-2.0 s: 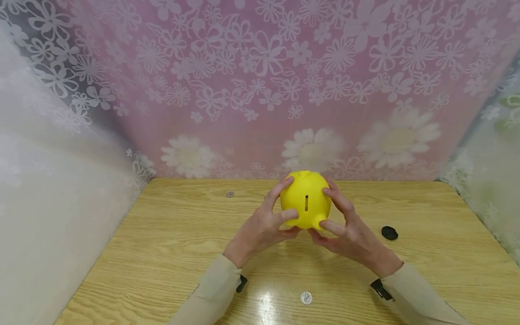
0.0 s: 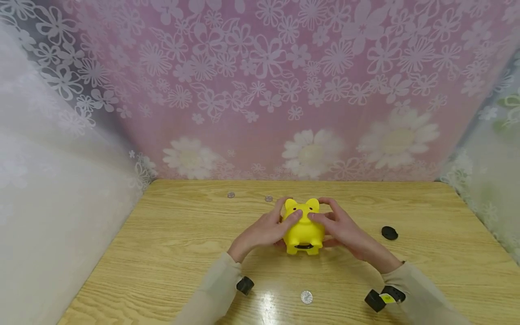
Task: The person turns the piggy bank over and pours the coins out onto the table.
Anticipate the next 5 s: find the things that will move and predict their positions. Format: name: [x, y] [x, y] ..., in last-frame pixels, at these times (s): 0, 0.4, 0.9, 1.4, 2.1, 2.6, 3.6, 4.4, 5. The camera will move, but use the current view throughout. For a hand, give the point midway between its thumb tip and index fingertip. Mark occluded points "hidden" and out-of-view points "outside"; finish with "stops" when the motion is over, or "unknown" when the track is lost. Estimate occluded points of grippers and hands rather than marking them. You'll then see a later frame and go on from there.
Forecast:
yellow piggy bank: [303, 227] [307, 204] [306, 204] [305, 208] [304, 218] [311, 222] [369, 204] [372, 200] [378, 198]
left hand: [303, 204] [309, 219] [308, 219] [304, 217] [304, 223] [307, 224] [257, 228] [243, 228] [241, 230]
right hand: [317, 206] [325, 222] [323, 221] [318, 216] [312, 224] [318, 228] [375, 206] [377, 203] [384, 201]

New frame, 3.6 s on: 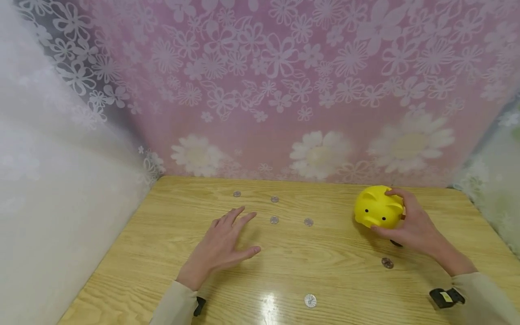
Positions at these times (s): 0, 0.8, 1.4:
yellow piggy bank: [379, 209] [382, 205] [388, 203]
left hand: [263, 229] [249, 229] [247, 230]
right hand: [384, 211] [387, 208] [394, 206]

